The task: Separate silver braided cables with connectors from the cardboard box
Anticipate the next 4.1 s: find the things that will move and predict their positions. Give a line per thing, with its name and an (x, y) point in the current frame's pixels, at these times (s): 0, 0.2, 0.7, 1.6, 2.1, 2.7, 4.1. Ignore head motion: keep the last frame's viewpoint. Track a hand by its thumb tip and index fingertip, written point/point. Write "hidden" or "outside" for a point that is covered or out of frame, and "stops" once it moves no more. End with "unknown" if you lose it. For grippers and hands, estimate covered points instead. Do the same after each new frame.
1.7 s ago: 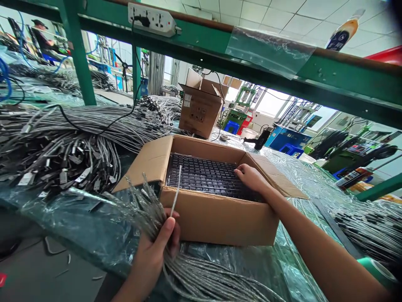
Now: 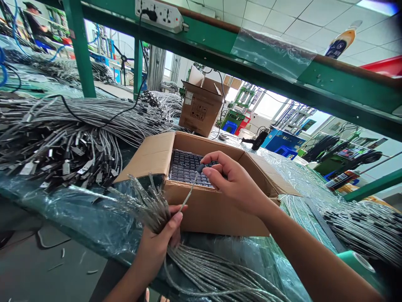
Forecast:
bundle of silver braided cables: (162, 225) (162, 225) (162, 224) (141, 277) outside outside outside
small black connector shells: (202, 168) (203, 168) (203, 168) (224, 249) (234, 266) (192, 282) (166, 284)
right hand: (204, 168)/(201, 166) (205, 168)/(201, 166) (206, 166)/(203, 166) (224, 244)/(225, 254) (228, 248)/(237, 278) (195, 282)/(190, 279) (172, 292)/(167, 278)

